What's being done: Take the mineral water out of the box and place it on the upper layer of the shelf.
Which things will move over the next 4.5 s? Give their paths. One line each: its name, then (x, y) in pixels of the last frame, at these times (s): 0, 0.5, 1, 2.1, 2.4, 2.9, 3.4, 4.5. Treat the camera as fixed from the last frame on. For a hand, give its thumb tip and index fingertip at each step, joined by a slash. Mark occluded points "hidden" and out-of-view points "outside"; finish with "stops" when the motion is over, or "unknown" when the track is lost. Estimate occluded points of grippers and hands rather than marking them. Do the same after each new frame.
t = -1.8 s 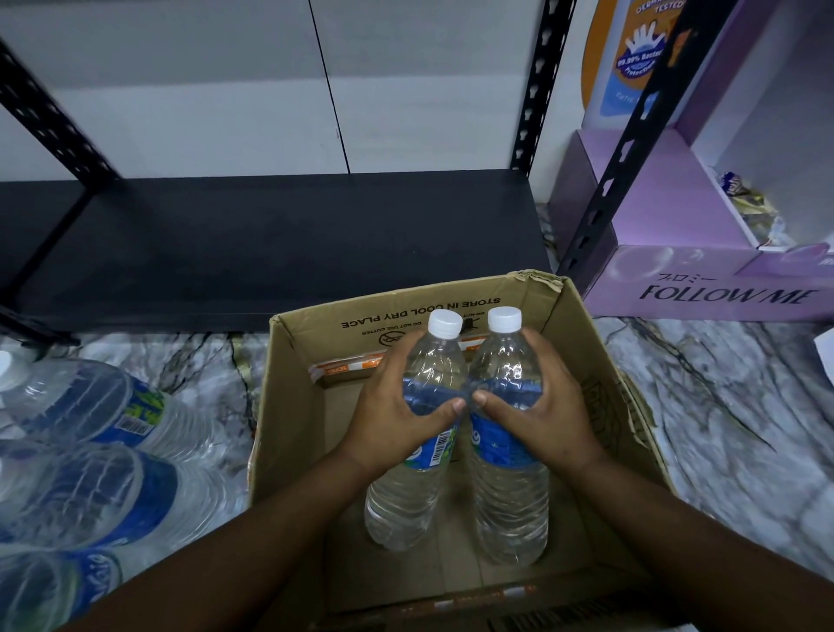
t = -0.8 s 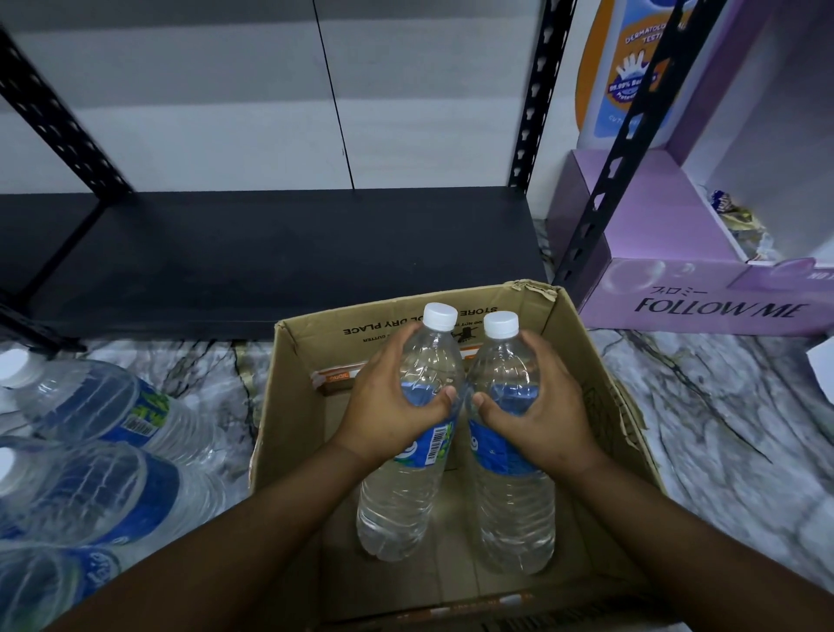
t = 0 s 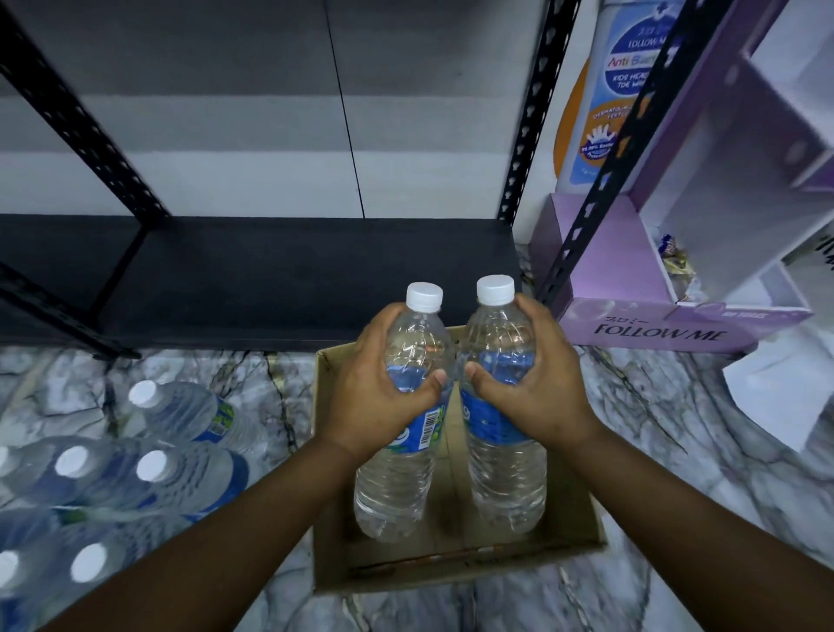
clear water bottle with blue label: (407, 414) (350, 350) hidden hidden hidden hidden hidden hidden
clear water bottle with blue label: (502, 407) (618, 359) hidden hidden hidden hidden hidden hidden
left hand: (443, 372)/(413, 304) (457, 243)/(364, 87) unknown
right hand: (469, 365)/(503, 292) (523, 265)/(601, 132) unknown

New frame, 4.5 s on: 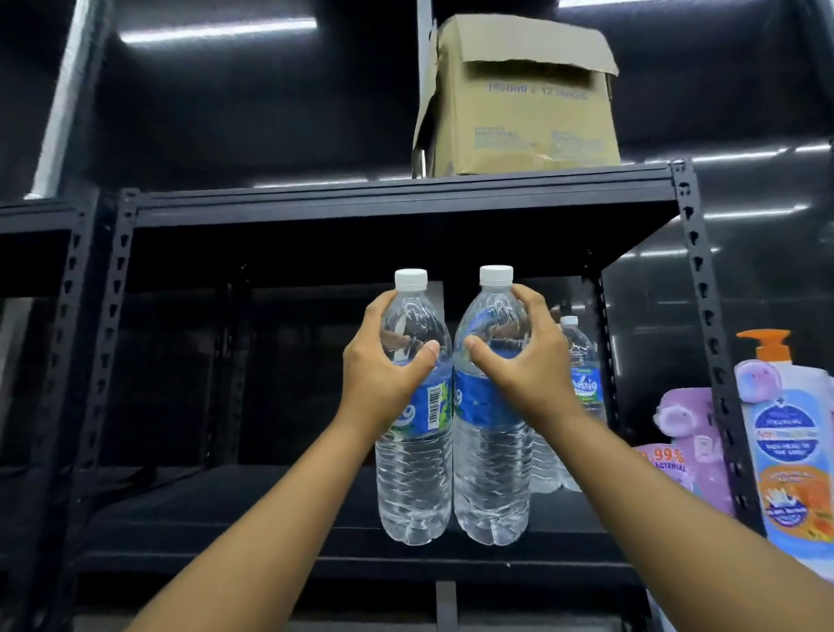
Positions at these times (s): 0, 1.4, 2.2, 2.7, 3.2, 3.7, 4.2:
clear water bottle with blue label: (494, 407) (473, 416) (472, 411) (468, 410) (463, 407) stops
left hand: (438, 346)/(404, 291) (430, 354)/(400, 323) (427, 467)/(381, 400) (426, 466)/(385, 403) (426, 459)/(394, 401) (426, 452)/(398, 401) (422, 451)/(398, 403)
right hand: (466, 341)/(501, 286) (450, 344)/(476, 317) (464, 467)/(506, 396) (460, 464)/(500, 397) (452, 453)/(486, 397) (454, 445)/(481, 398) (453, 442)/(482, 397)

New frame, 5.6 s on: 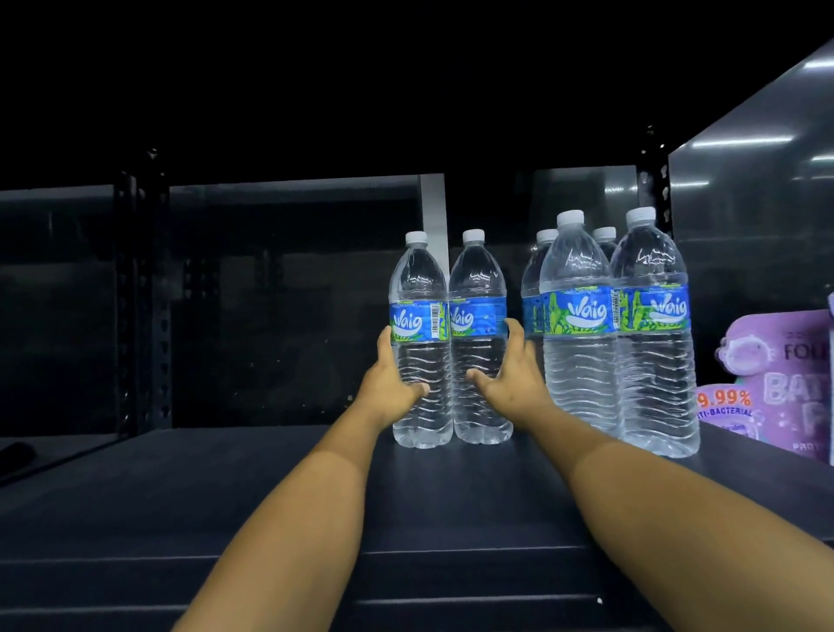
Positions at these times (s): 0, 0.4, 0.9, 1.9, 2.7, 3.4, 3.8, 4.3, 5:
left hand: (425, 387)/(389, 326) (428, 389)/(391, 323) (432, 389)/(387, 323) (432, 390)/(391, 324) (427, 387)/(390, 323) (429, 401)/(390, 336) (443, 437)/(416, 402) (450, 467)/(414, 437) (598, 534)/(512, 478)
right hand: (468, 370)/(506, 317) (451, 372)/(508, 317) (455, 372)/(506, 317) (470, 377)/(509, 322) (477, 377)/(512, 324) (472, 388)/(514, 335) (468, 440)/(496, 397) (490, 464)/(508, 431) (712, 536)/(679, 466)

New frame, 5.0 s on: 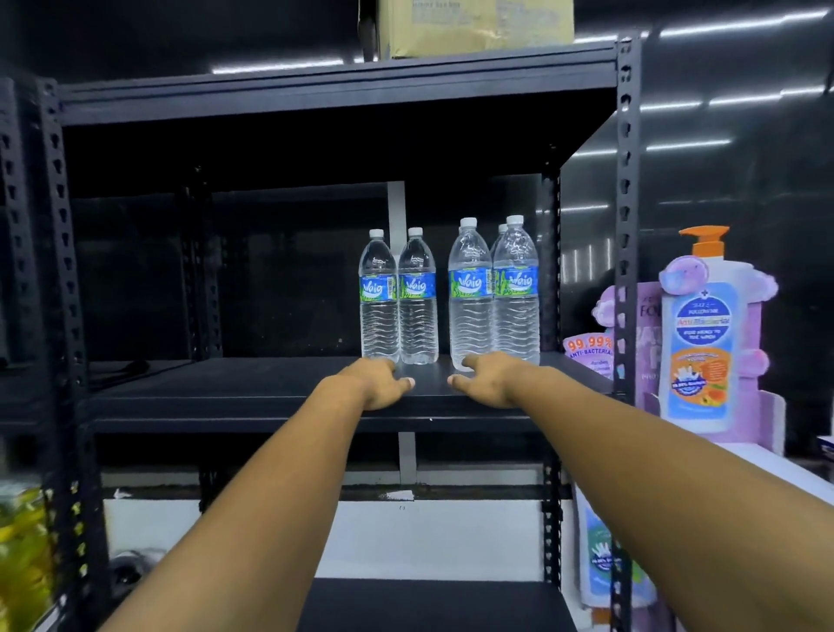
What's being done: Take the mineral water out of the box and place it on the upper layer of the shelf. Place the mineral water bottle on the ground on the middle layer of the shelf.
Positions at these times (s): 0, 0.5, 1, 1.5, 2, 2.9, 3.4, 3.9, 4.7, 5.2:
left hand: (412, 378)/(391, 364) (452, 432)/(425, 405) (460, 559)/(435, 518) outside outside outside outside outside outside outside
right hand: (449, 376)/(466, 359) (502, 430)/(515, 403) (516, 573)/(530, 535) outside outside outside outside outside outside outside

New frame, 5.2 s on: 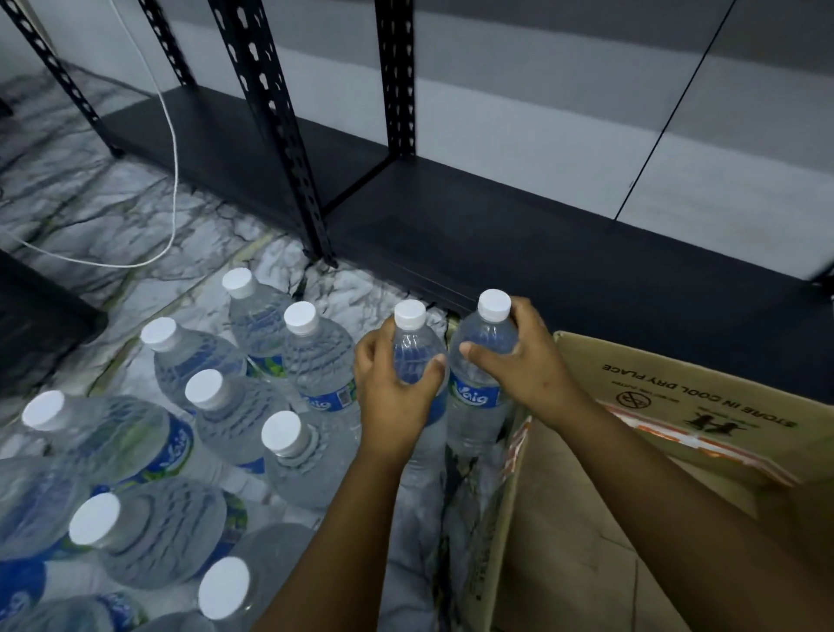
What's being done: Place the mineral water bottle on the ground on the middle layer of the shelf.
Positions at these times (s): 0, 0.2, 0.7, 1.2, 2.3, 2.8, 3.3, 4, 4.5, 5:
clear water bottle with blue label: (417, 391) (418, 383) (412, 378) (423, 375) (417, 382) (418, 383) (438, 343) hidden hidden hidden
clear water bottle with blue label: (481, 378) (479, 362) (480, 363) (480, 352) (481, 342) (487, 350) (535, 315) hidden hidden hidden
left hand: (440, 357)/(401, 311) (443, 348)/(398, 307) (430, 343)/(391, 309) (444, 339)/(404, 303) (443, 345)/(389, 306) (442, 337)/(396, 293) (472, 289)/(415, 223) outside unknown
right hand: (461, 344)/(487, 303) (460, 323)/(479, 283) (457, 329)/(481, 290) (456, 327)/(482, 273) (446, 312)/(481, 257) (460, 313)/(497, 251) (509, 268)/(562, 191) outside unknown

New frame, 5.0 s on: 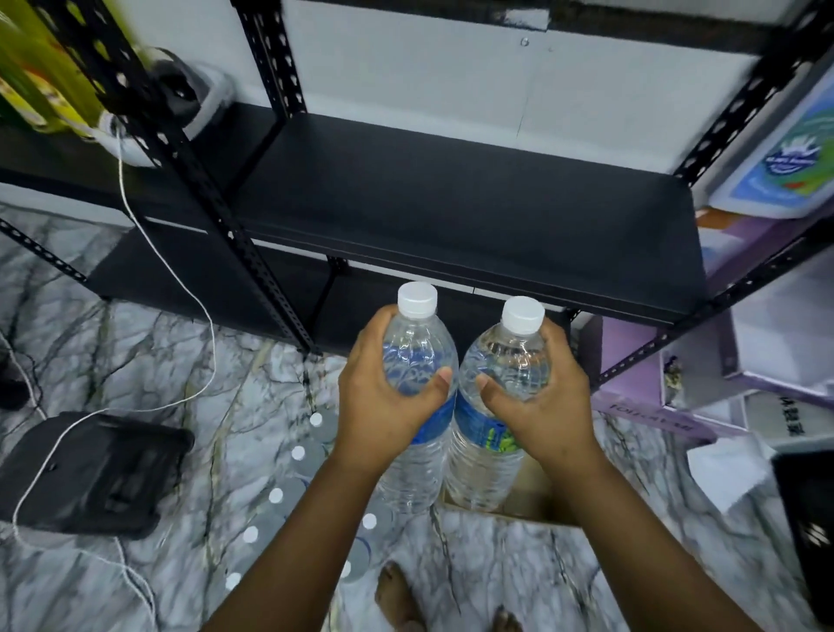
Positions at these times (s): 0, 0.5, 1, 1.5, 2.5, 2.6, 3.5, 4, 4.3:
clear water bottle with blue label: (416, 401) (460, 381) (537, 177) hidden hidden hidden hidden hidden hidden
clear water bottle with blue label: (495, 408) (583, 417) outside hidden hidden hidden hidden hidden hidden
left hand: (447, 369)/(406, 305) (523, 336)/(473, 228) (672, 74)/outside unknown
right hand: (474, 379)/(512, 315) (554, 359)/(643, 270) unknown

